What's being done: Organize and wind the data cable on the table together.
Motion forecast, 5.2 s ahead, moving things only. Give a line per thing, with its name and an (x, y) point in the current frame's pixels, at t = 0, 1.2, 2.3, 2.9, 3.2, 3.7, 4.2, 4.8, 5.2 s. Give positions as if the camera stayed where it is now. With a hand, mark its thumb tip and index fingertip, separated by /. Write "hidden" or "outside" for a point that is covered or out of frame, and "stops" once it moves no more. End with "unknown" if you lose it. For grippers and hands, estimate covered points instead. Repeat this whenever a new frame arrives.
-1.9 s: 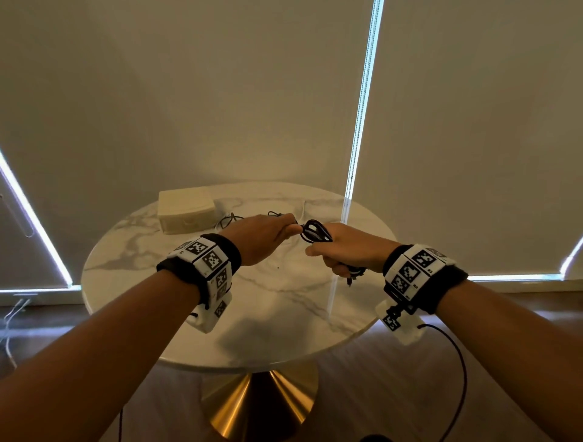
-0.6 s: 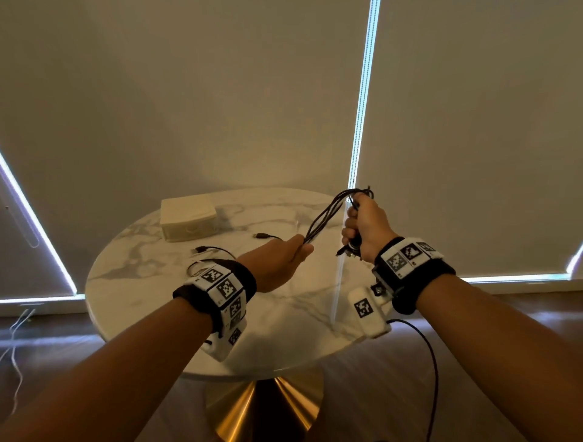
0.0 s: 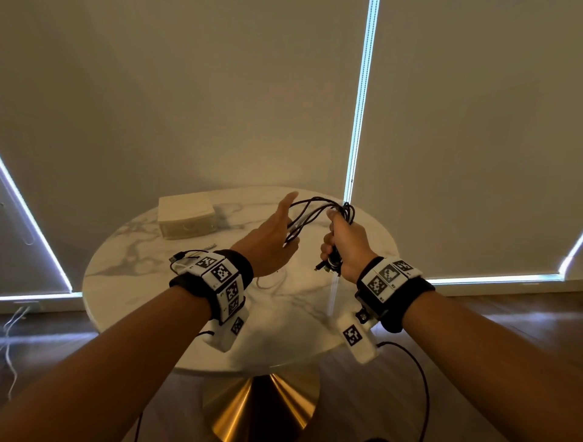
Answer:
bundle of black and white data cables: (332, 225) (338, 221) (327, 230) (342, 218) (340, 238) (317, 246) (312, 250) (340, 221) (326, 228)
left hand: (301, 237)/(298, 195) (306, 222)/(305, 251) (309, 243)/(311, 236) (308, 262)/(294, 268) (293, 280)/(280, 281) (292, 238)/(275, 244) (292, 231)/(275, 238) (296, 241)/(287, 256) (311, 254)/(299, 258)
right hand: (328, 213)/(327, 227) (334, 207)/(340, 219) (313, 222)/(314, 228) (325, 207)/(338, 207) (333, 238)/(334, 230) (297, 267)/(313, 247) (299, 256)/(302, 253) (326, 212)/(332, 223) (327, 216)/(324, 222)

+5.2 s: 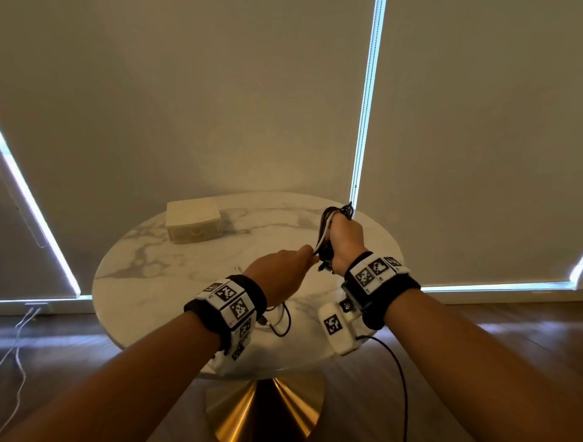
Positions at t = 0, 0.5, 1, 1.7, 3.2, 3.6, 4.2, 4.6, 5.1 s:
bundle of black and white data cables: (330, 233) (321, 241) (326, 237) (338, 231) (306, 251) (322, 233) (331, 229) (326, 236) (324, 232)
left hand: (315, 259)/(303, 263) (303, 254)/(291, 265) (303, 258)/(292, 260) (315, 266)/(306, 274) (287, 245)/(279, 244) (293, 245)/(290, 252) (297, 232)/(296, 247) (298, 226)/(296, 242) (306, 220)/(301, 232)
right hand: (332, 222)/(328, 227) (310, 224)/(315, 232) (308, 236)/(307, 241) (312, 219)/(320, 221) (291, 272)/(297, 263) (302, 243)/(316, 246) (309, 221)/(316, 229) (307, 222)/(311, 237) (315, 208)/(318, 224)

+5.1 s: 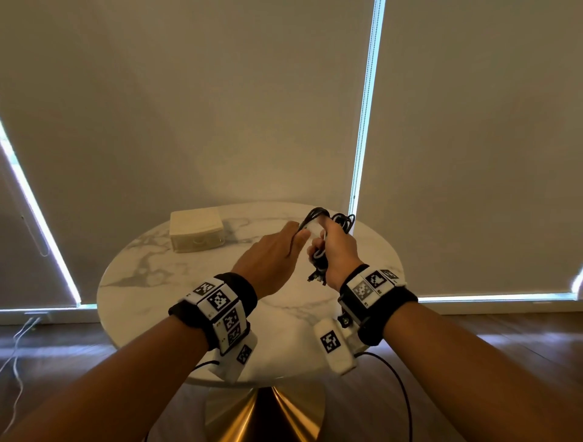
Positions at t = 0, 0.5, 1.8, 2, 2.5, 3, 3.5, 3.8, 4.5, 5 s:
bundle of black and white data cables: (324, 242) (315, 255) (314, 258) (312, 256) (320, 266) (299, 283) (293, 287) (295, 285) (285, 301) (288, 291)
left hand: (308, 230)/(303, 242) (299, 236)/(296, 240) (297, 260)/(282, 264) (298, 256)/(285, 264) (293, 269)/(284, 262) (282, 296)/(303, 242) (286, 288)/(281, 271) (286, 285)/(275, 274) (279, 331)/(272, 315) (282, 308)/(276, 299)
right hand: (316, 219)/(319, 234) (296, 235)/(304, 249) (303, 235)/(305, 248) (296, 235)/(301, 246) (303, 259)/(307, 264) (286, 294)/(287, 294) (272, 306)/(285, 302) (280, 308)/(285, 293) (287, 334)/(278, 282) (287, 327)/(287, 305)

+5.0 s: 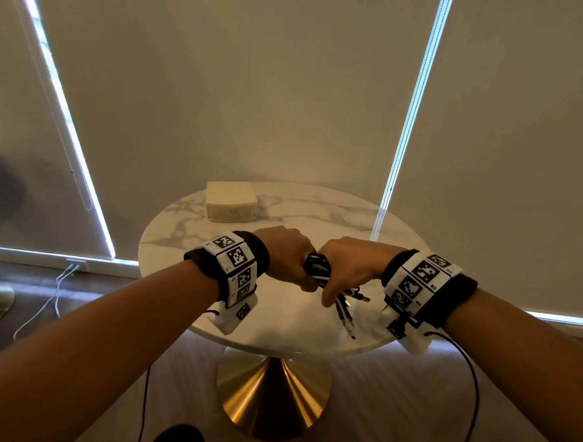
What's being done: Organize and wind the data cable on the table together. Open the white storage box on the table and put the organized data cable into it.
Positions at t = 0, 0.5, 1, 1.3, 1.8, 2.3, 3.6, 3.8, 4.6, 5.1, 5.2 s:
bundle of black and white data cables: (323, 272) (331, 262) (324, 258) (319, 271) (318, 272) (328, 259) (322, 272) (323, 272) (306, 236) (289, 214) (288, 211)
left hand: (317, 287)/(311, 278) (325, 268)/(311, 263) (312, 266)/(307, 252) (311, 301)/(305, 273) (317, 303)/(306, 278) (315, 268)/(310, 260) (315, 290)/(309, 280) (314, 290)/(304, 282) (293, 249)/(293, 210) (270, 217)/(267, 212) (265, 219)/(263, 213)
right hand: (320, 306)/(321, 284) (332, 296)/(329, 294) (318, 290)/(326, 290) (323, 295)/(325, 287) (325, 291)/(321, 274) (328, 286)/(330, 280) (328, 278)/(334, 269) (328, 282)/(331, 271) (313, 256)/(319, 244) (293, 227)/(299, 222) (292, 223)/(298, 219)

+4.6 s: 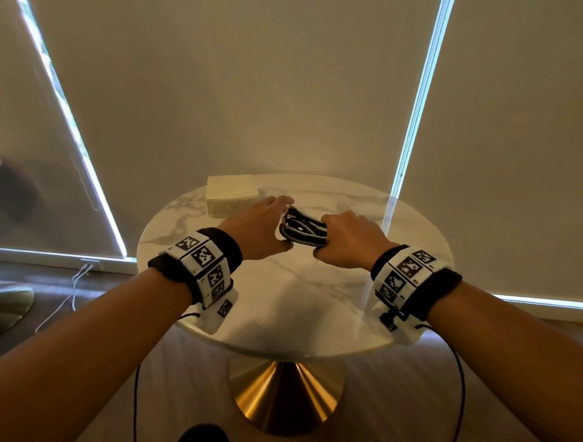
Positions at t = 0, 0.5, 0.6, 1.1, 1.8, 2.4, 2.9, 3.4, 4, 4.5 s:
bundle of black and white data cables: (308, 230) (291, 206) (289, 203) (282, 186) (259, 189) (257, 195) (257, 199) stops
white storage box with clear drawer: (232, 195) (232, 195) (232, 195) (232, 195) (232, 195) (232, 195) (232, 187) stops
left hand: (293, 245)/(292, 202) (271, 210)/(268, 205) (265, 212)/(263, 207) (255, 212)/(251, 213) (237, 213)/(233, 206) (239, 219)/(235, 209) (232, 210)/(234, 210) (234, 211)/(237, 210) (225, 206)/(224, 203) (223, 209)/(221, 211)
right hand: (316, 250)/(323, 238) (296, 220)/(302, 215) (294, 216)/(300, 212) (284, 196)/(292, 198) (252, 197)/(262, 203) (251, 203)/(257, 207) (253, 207)/(259, 210) stops

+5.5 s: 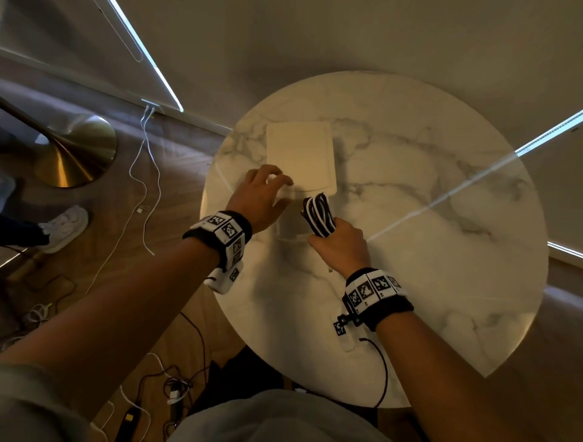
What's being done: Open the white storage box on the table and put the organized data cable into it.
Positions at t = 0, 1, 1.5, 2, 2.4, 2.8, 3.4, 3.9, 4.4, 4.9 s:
bundle of black and white data cables: (320, 218) (326, 245) (302, 214) (308, 215) (307, 223) (301, 219) (302, 209) (300, 216) (307, 215) (306, 219)
left hand: (286, 204)/(288, 185) (291, 197)/(297, 179) (273, 195)/(282, 183) (290, 208)/(294, 199) (291, 216)/(284, 199) (284, 226)/(274, 220) (285, 230)/(276, 224) (289, 227)/(278, 209) (292, 207)/(294, 196) (291, 235)/(295, 210)
right hand: (312, 236)/(319, 234) (309, 262)/(320, 259) (295, 228)/(314, 224) (304, 232)/(326, 227) (302, 238)/(322, 233) (303, 231)/(321, 226) (311, 224)/(332, 203) (295, 235)/(329, 199) (292, 229)/(329, 204) (300, 230)/(319, 204)

